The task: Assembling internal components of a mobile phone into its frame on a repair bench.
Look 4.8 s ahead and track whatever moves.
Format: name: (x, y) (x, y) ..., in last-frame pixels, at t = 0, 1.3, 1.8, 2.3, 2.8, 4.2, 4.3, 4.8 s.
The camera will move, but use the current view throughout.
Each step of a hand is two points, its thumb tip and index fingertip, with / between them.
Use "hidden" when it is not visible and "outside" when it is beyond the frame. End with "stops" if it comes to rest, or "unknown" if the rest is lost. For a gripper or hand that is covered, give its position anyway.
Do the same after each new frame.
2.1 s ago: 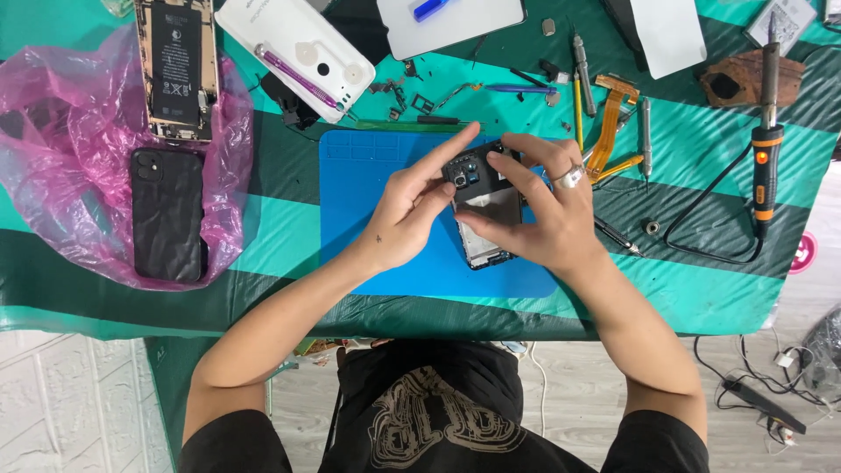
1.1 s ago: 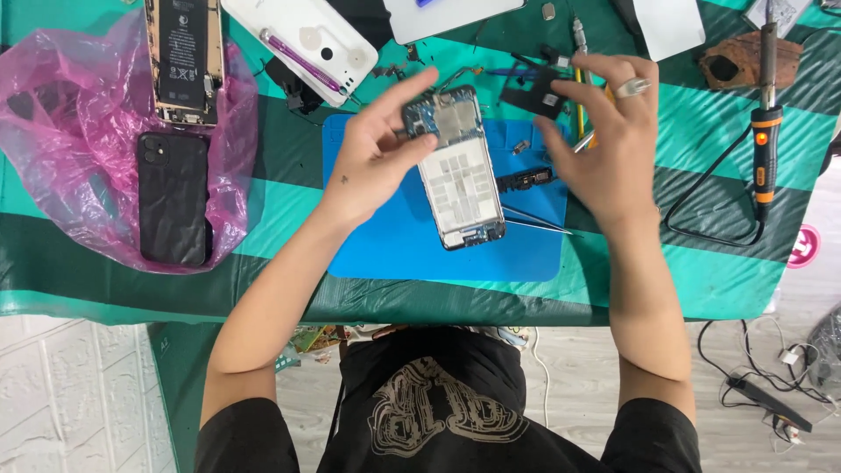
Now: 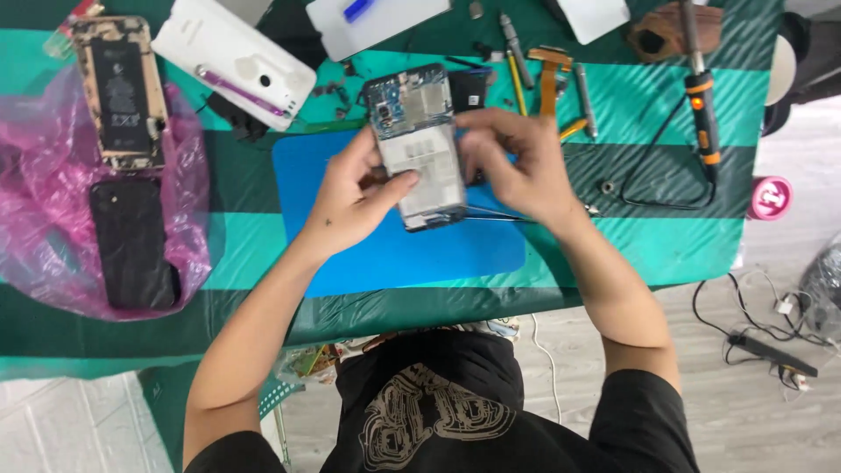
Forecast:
phone frame with blue circuit board: (417, 148) (378, 101) (381, 101) (367, 91) (337, 112) (350, 135) (348, 134) (361, 130)
orange flex ribbon cable: (548, 87) (575, 72) (537, 86) (472, 154) hidden (410, 184) stops
left hand: (414, 176)/(408, 122) (398, 165)/(352, 86) (405, 171)/(359, 84) (383, 158)/(315, 85) (317, 125)/(400, 92) (385, 198)/(372, 75) (384, 197)/(373, 74) (399, 198)/(374, 77)
right hand: (467, 138)/(453, 120) (577, 76)/(600, 74) (539, 88)/(545, 79) (466, 144)/(463, 120) (426, 189)/(424, 193) (425, 186)/(422, 188) (419, 185)/(424, 193) (416, 185)/(424, 196)

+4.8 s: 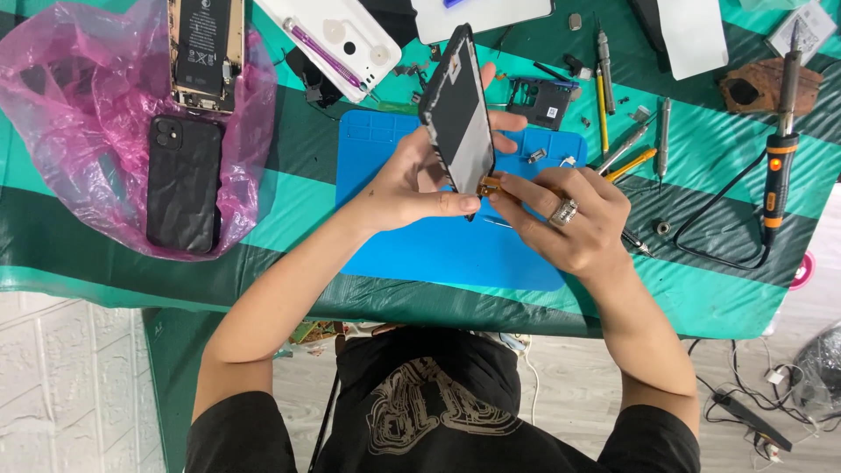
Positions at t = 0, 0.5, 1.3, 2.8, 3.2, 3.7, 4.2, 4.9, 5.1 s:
phone frame with blue circuit board: (459, 121) (480, 124) (478, 77) (479, 86) (485, 84) (483, 88) (484, 93) (489, 103) (484, 112)
orange flex ribbon cable: (490, 185) (482, 171) (471, 152) (493, 140) (498, 151) (476, 143) (471, 168) (456, 175) (452, 177)
left hand: (482, 198)/(483, 70) (497, 217)/(491, 98) (481, 171)/(462, 90) (484, 175)/(461, 102) (485, 178)/(466, 97) (486, 174)/(468, 105) (487, 185)/(471, 86) (495, 229)/(494, 103) (482, 232)/(515, 135)
right hand: (496, 188)/(502, 200) (492, 193)/(483, 202) (490, 188)/(502, 173) (484, 190)/(511, 152) (497, 177)/(513, 167) (512, 174)/(522, 160) (519, 173)/(522, 167) (499, 193)/(505, 196) (496, 202)/(501, 209)

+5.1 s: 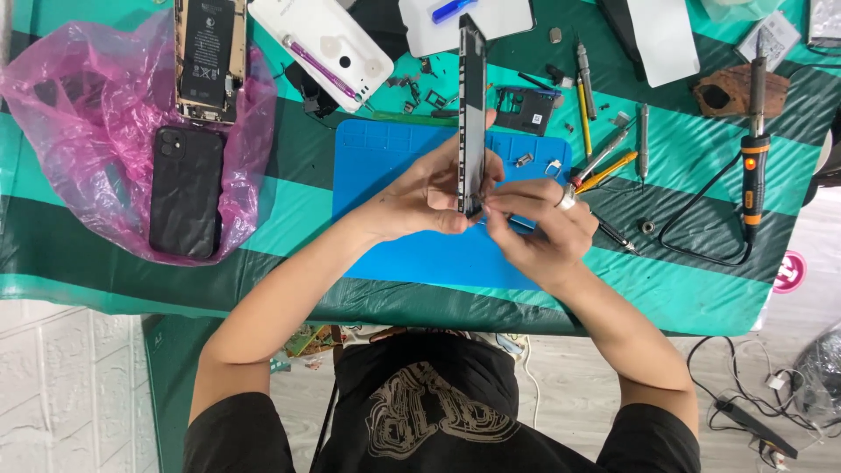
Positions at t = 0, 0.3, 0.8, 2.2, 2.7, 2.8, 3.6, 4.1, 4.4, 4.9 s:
phone frame with blue circuit board: (472, 116) (497, 117) (502, 129) (537, 117) (527, 104) (527, 106) (533, 110) stops
orange flex ribbon cable: (443, 177) (435, 180) (438, 180) (417, 208) (446, 223) (445, 222) (455, 225) (463, 225) stops
left hand: (473, 228)/(502, 138) (481, 239)/(519, 148) (480, 263)/(518, 156) (494, 231)/(478, 103) (493, 209)/(458, 109) (492, 207)/(460, 108) (489, 199)/(471, 121) (493, 196)/(479, 121) (491, 198)/(476, 127) (488, 194)/(470, 129)
right hand: (485, 199)/(490, 206) (489, 198)/(495, 206) (488, 207)/(488, 217) (499, 208)/(510, 202) (501, 190)/(528, 154) (498, 190)/(524, 152) (481, 195)/(517, 145) (484, 191)/(524, 141) (482, 191)/(526, 135) (482, 188)/(526, 126)

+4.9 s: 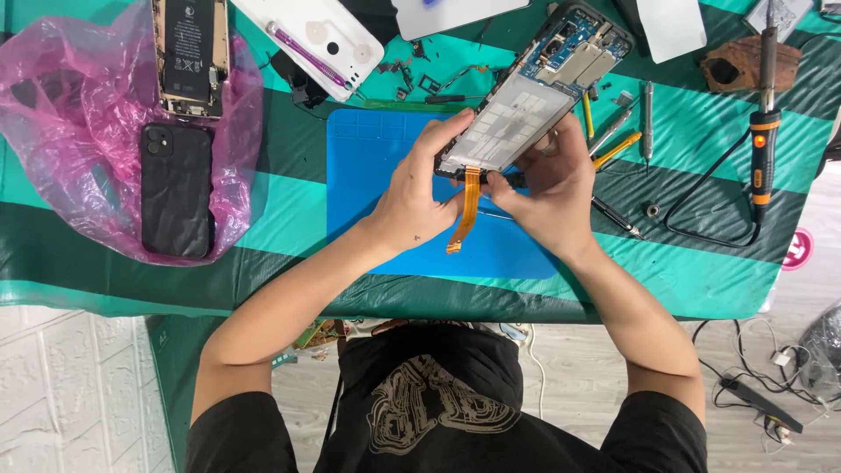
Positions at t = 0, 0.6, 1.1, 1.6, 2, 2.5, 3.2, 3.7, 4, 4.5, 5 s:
phone frame with blue circuit board: (532, 97) (533, 98) (534, 93) (523, 110) (510, 103) (500, 70) (516, 95) (522, 105) (509, 102) (502, 110) (475, 79)
orange flex ribbon cable: (468, 213) (477, 219) (474, 211) (482, 217) (483, 218) (484, 213) (499, 218) (498, 214) (490, 215) (483, 221) (445, 201)
left hand: (487, 183)/(466, 116) (490, 183)/(481, 117) (469, 173)/(463, 109) (475, 172)/(461, 137) (469, 162)/(460, 138) (488, 173)/(462, 115) (487, 180)/(467, 143) (481, 174)/(467, 153) (480, 168)/(457, 147) (485, 173)/(447, 145) (476, 168)/(436, 112)
right hand: (480, 177)/(525, 111) (481, 180)/(518, 108) (481, 176)/(530, 97) (486, 173)/(527, 115) (483, 170)/(529, 97) (501, 172)/(539, 96) (500, 170)/(534, 113) (500, 170)/(531, 112) (491, 171)/(538, 106) (485, 173)/(528, 112) (493, 180)/(528, 115)

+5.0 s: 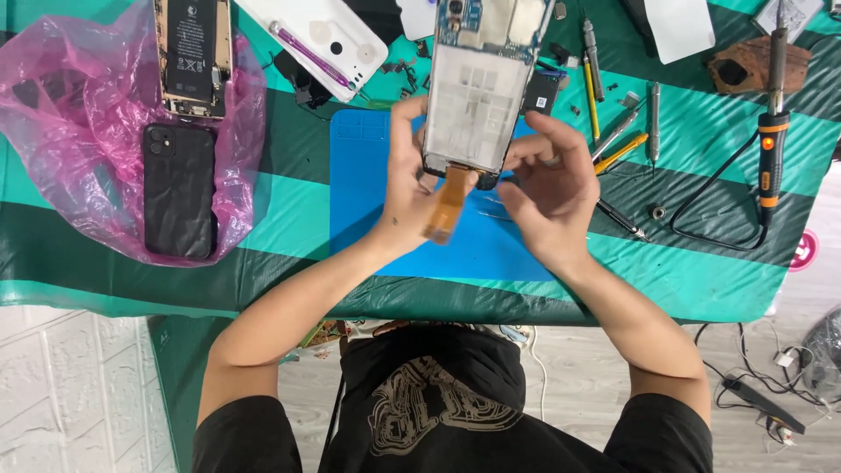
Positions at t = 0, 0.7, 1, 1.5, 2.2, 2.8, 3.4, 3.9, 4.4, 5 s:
phone frame with blue circuit board: (481, 81) (518, 99) (529, 113) (530, 109) (535, 116) (526, 106) (528, 106) (522, 107) (484, 93) (512, 120)
orange flex ribbon cable: (449, 204) (414, 169) (408, 164) (411, 165) (417, 174) (417, 179) (412, 172) (418, 179) (432, 209) (482, 242)
left hand: (481, 171)/(441, 114) (474, 183)/(477, 111) (470, 194)/(485, 123) (464, 196)/(483, 120) (474, 196)/(489, 118) (472, 196)/(483, 118) (472, 196)/(485, 118) (476, 194)/(485, 122) (464, 170)/(460, 129) (482, 184)/(456, 163)
right hand: (498, 182)/(534, 117) (486, 194)/(517, 179) (485, 203)/(518, 197) (481, 202)/(516, 199) (487, 200)/(517, 203) (483, 200)/(508, 197) (488, 195)/(514, 201) (485, 195)/(513, 200) (486, 204)/(516, 164) (487, 192)/(497, 179)

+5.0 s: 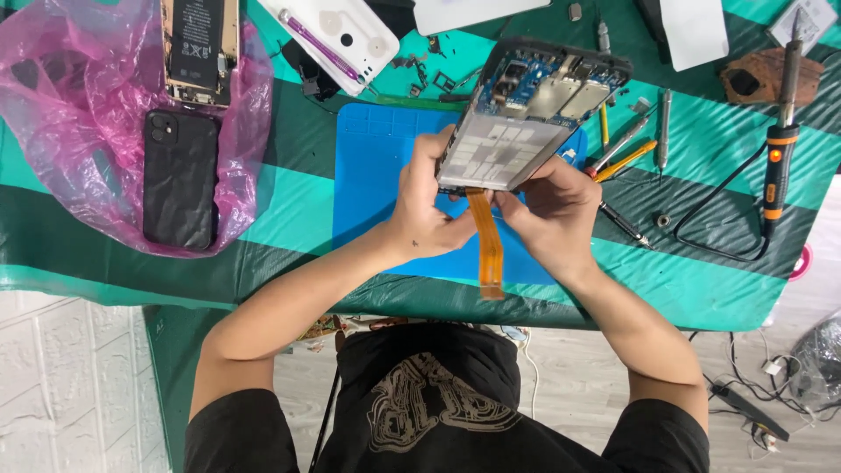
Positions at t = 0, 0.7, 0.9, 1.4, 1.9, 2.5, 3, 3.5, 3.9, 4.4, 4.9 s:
phone frame with blue circuit board: (526, 121) (517, 133) (518, 128) (500, 113) (499, 105) (485, 100) (498, 115) (508, 126) (501, 113) (505, 106) (513, 101)
orange flex ribbon cable: (489, 243) (500, 228) (507, 229) (500, 234) (496, 237) (485, 237) (493, 239) (496, 235) (490, 237) (497, 233) (501, 224)
left hand: (493, 185)/(468, 163) (493, 180)/(471, 172) (494, 179)/(473, 174) (495, 184)/(468, 159) (490, 183)/(469, 155) (493, 181)/(471, 152) (494, 186)/(464, 163) (502, 181)/(464, 162) (502, 191)/(467, 164) (487, 179)/(471, 154) (490, 179)/(480, 150)
right hand: (495, 193)/(505, 180) (505, 182)/(500, 160) (506, 182)/(502, 161) (505, 180)/(507, 172) (503, 184)/(508, 173) (498, 192)/(503, 172) (497, 188)/(501, 176) (497, 185)/(503, 181) (500, 183)/(508, 184) (498, 183)/(506, 177) (498, 178)/(511, 173)

